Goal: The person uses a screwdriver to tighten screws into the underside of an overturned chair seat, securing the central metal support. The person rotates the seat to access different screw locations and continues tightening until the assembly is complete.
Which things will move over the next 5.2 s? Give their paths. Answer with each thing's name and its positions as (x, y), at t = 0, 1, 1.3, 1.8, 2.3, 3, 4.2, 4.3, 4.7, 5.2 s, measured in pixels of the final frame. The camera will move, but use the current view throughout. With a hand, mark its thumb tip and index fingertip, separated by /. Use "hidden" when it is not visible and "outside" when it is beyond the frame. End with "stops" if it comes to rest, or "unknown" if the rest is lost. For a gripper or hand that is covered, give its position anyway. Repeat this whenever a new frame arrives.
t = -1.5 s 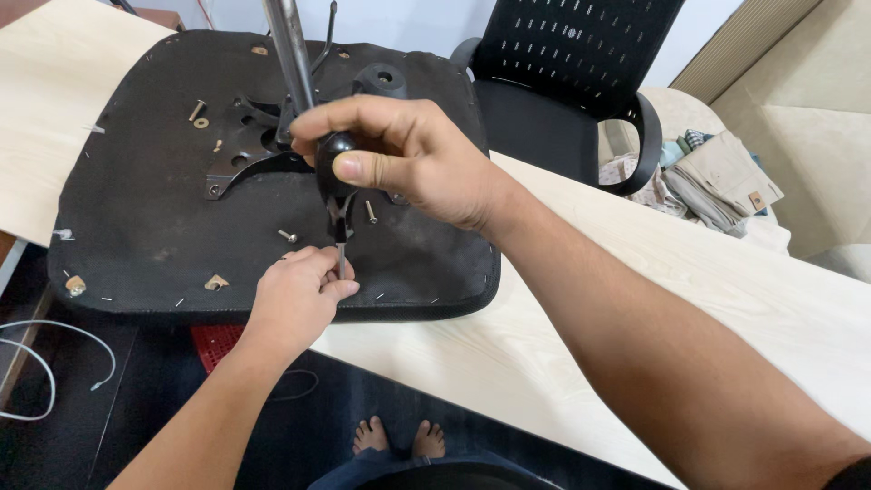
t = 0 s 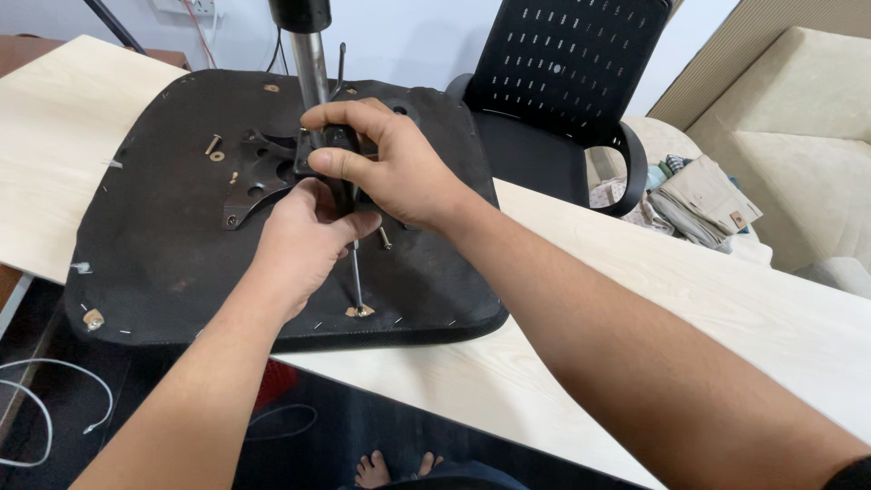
black-handled screwdriver: (348, 218) (373, 205) (365, 205) (358, 200) (350, 212) (344, 213) (345, 213) (344, 211) (351, 209) (341, 216)
left hand: (375, 216)/(353, 208) (379, 296)/(381, 271) (370, 299)/(374, 287) (357, 285)/(369, 277) (358, 293)/(363, 287) (364, 301)/(361, 288) (370, 308)/(361, 299) stops
right hand: (316, 160)/(307, 122) (355, 166)/(356, 109) (348, 171)/(346, 114) (343, 163)/(341, 113) (328, 175)/(326, 132) (319, 150)/(312, 122) (323, 132)/(313, 119) (328, 129)/(312, 121) (336, 122)/(324, 114) (332, 135)/(312, 125)

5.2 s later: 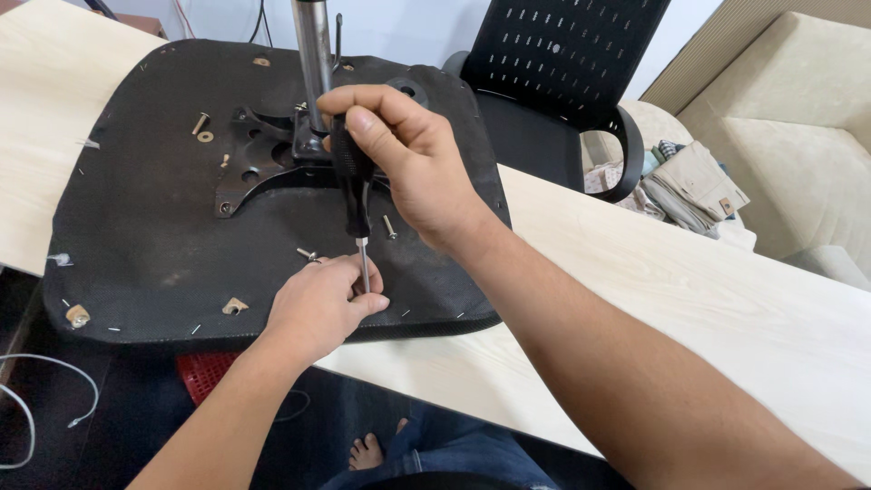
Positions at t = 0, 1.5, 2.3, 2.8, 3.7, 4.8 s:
left hand: (383, 302)/(372, 293) (390, 302)/(371, 293) (381, 302)/(373, 286) (380, 301)/(371, 285) (366, 302)/(379, 274) (375, 301)/(371, 282)
right hand: (350, 117)/(326, 106) (364, 115)/(348, 95) (357, 120)/(337, 98) (363, 118)/(341, 92) (357, 129)/(337, 99) (328, 115)/(321, 93)

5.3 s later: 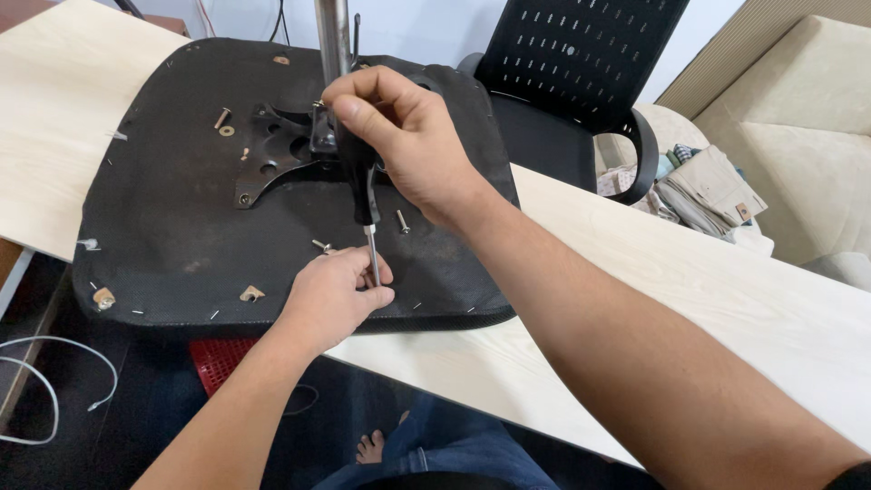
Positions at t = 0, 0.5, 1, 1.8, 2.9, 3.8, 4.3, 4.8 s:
right hand: (336, 108)/(323, 98) (358, 110)/(356, 102) (368, 115)/(350, 96) (385, 106)/(357, 99) (362, 111)/(348, 103) (367, 117)/(358, 105) (356, 122)/(357, 113) (337, 161)/(339, 109)

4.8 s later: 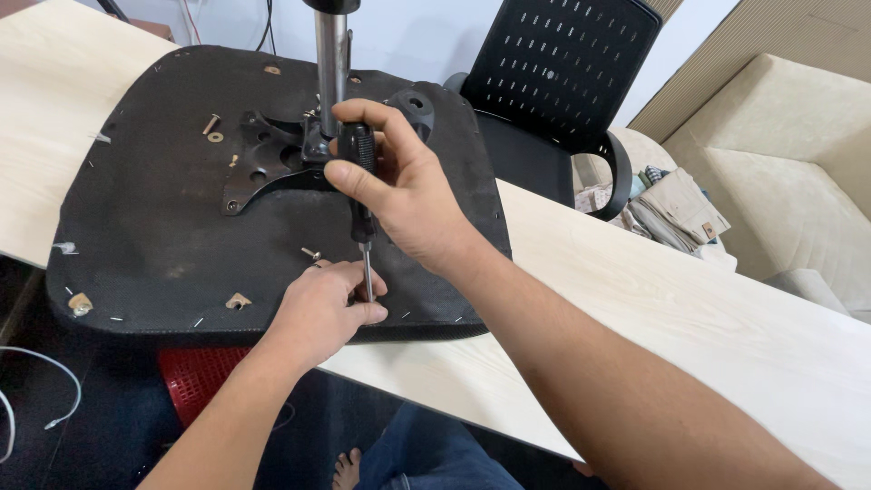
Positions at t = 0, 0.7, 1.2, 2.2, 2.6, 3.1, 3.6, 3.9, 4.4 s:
black-handled screwdriver: (362, 215) (358, 218) (367, 216) (383, 219) (379, 222) (372, 222) stops
right hand: (335, 165)/(338, 114) (332, 184)/(333, 124) (342, 184)/(354, 126) (363, 176)/(377, 136) (357, 179)/(378, 127) (357, 166)/(356, 139) (367, 161)/(358, 134) (362, 159)/(347, 130) (350, 177)/(349, 133)

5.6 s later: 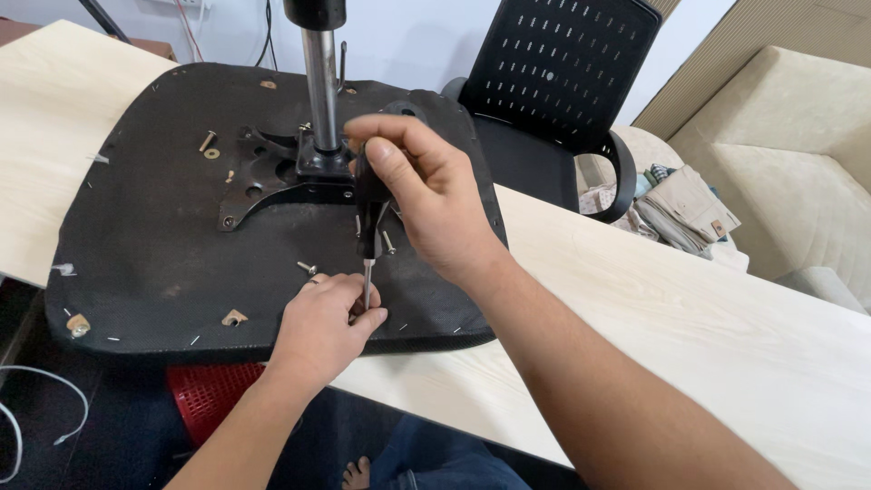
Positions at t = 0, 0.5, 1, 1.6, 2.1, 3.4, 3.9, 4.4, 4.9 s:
black-handled screwdriver: (369, 229) (360, 226) (351, 224) (360, 225) (364, 232) (357, 220) (398, 231) (381, 224) (385, 227)
left hand: (383, 313)/(370, 308) (375, 311)/(372, 298) (377, 306)/(372, 300) (379, 308)/(374, 296) (371, 314)/(379, 295) (379, 316)/(375, 297) (382, 319)/(375, 305) (377, 311)/(367, 308) (405, 260)/(394, 241)
right hand: (371, 150)/(352, 138) (363, 147)/(338, 138) (332, 145)/(322, 138) (349, 150)/(337, 134) (378, 145)/(356, 141) (330, 139)/(317, 126) (399, 109)/(410, 164) (370, 131)/(363, 152) (374, 156)/(376, 144)

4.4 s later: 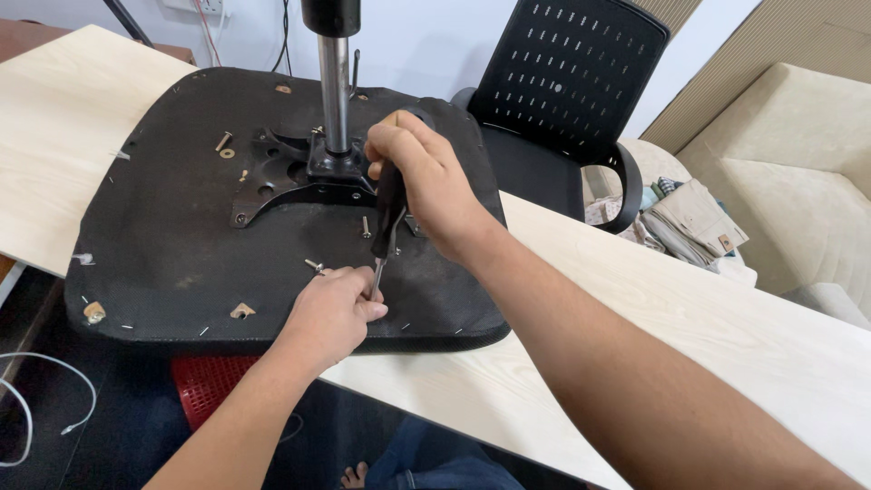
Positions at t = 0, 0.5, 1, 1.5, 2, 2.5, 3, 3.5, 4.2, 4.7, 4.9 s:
black-handled screwdriver: (388, 220) (392, 224) (367, 233) (370, 223) (365, 223) (360, 233) (359, 225) (351, 240) (354, 225) (365, 217) (358, 221)
left hand: (382, 307)/(373, 305) (410, 256)/(401, 239) (405, 234)/(380, 214) (387, 264)/(380, 261) (384, 313)/(377, 303) (383, 321)/(376, 306) (384, 317)/(372, 305) (387, 318)/(372, 306) (388, 314)/(373, 299) (387, 313)/(374, 299) (383, 321)/(377, 302)
right hand: (380, 131)/(373, 151) (383, 155)/(386, 143) (340, 177)/(367, 174) (337, 167)/(367, 172) (335, 184)/(360, 172) (329, 191)/(352, 174) (338, 187)/(355, 166) (318, 202)/(340, 196) (307, 180)/(301, 162) (347, 168)/(351, 121) (347, 172)/(336, 125)

